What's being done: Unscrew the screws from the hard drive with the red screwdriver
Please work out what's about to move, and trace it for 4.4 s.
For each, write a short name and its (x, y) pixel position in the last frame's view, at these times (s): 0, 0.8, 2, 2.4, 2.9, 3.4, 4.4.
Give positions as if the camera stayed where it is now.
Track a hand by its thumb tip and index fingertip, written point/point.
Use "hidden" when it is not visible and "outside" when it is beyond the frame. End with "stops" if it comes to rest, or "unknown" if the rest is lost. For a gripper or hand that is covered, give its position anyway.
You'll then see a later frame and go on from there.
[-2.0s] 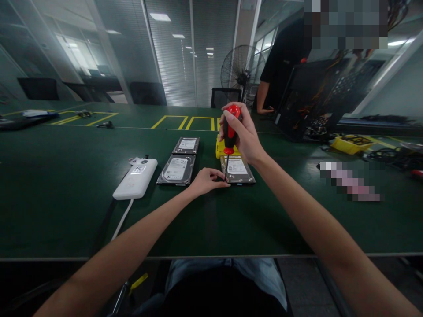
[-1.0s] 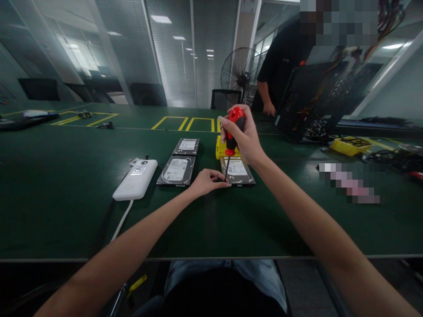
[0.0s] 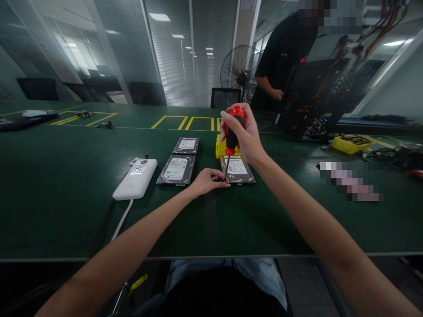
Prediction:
right hand: (227, 115)/(226, 108) (228, 115)/(226, 111) (236, 108)/(222, 114) (233, 109)/(224, 113) (233, 110)/(224, 110) (236, 108)/(224, 109) (232, 111)/(224, 112)

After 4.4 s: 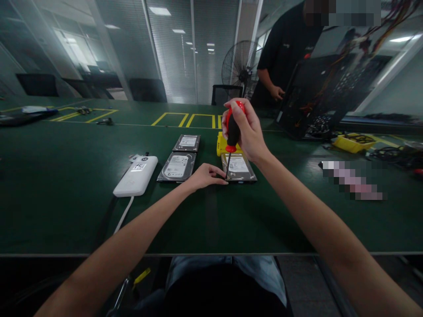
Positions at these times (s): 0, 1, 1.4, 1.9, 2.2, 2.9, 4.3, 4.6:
right hand: (235, 106)/(227, 107) (228, 112)/(228, 108) (228, 112)/(227, 108) (234, 107)/(224, 107) stops

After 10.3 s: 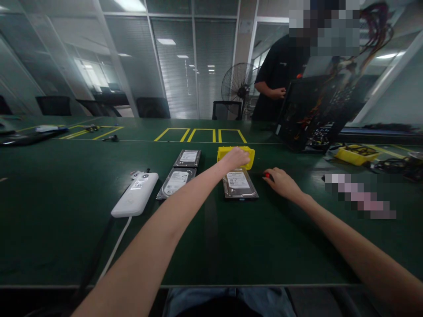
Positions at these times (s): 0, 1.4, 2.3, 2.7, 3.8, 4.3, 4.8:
red and black screwdriver: (271, 179) (290, 192) stops
yellow plastic bin: (236, 158) (237, 152) (243, 152) (245, 154) (232, 157) stops
left hand: (245, 158)/(243, 161) (225, 149)/(220, 147) (227, 148)/(223, 146) (229, 150)/(226, 147) (219, 156)/(216, 152) (220, 158)/(216, 152) (234, 171)/(231, 159)
right hand: (265, 178)/(264, 175) (255, 155)/(256, 150) (259, 160)/(256, 152) (255, 164)/(254, 164) (251, 178)/(249, 177) (253, 182)/(249, 179) (255, 183)/(249, 179)

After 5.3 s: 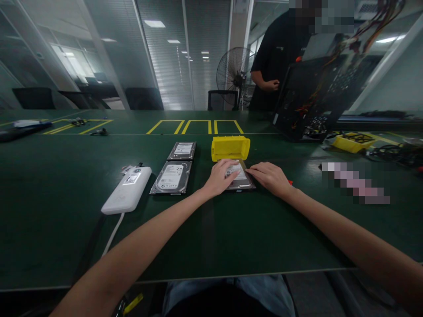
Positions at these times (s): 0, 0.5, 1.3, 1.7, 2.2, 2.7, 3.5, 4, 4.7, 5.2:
left hand: (238, 172)/(240, 164) (243, 182)/(244, 169) stops

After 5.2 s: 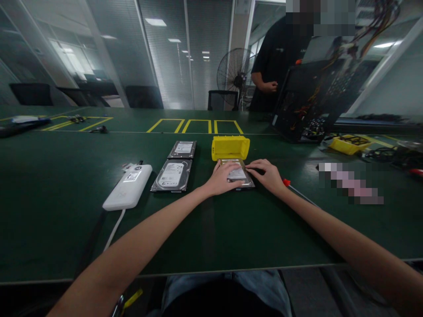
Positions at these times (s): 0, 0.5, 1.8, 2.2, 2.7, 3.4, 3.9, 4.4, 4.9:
red and black screwdriver: (286, 182) (286, 182) (286, 182) (286, 182) (286, 182) (282, 180) (270, 127) (265, 135) (263, 135)
right hand: (250, 170)/(246, 167) (254, 173)/(244, 169) (250, 172)/(245, 170) (250, 172)/(245, 170) (250, 173)/(245, 170) (268, 176)/(271, 164) (266, 121)/(281, 95) (262, 130)/(279, 99) (262, 129)/(277, 100)

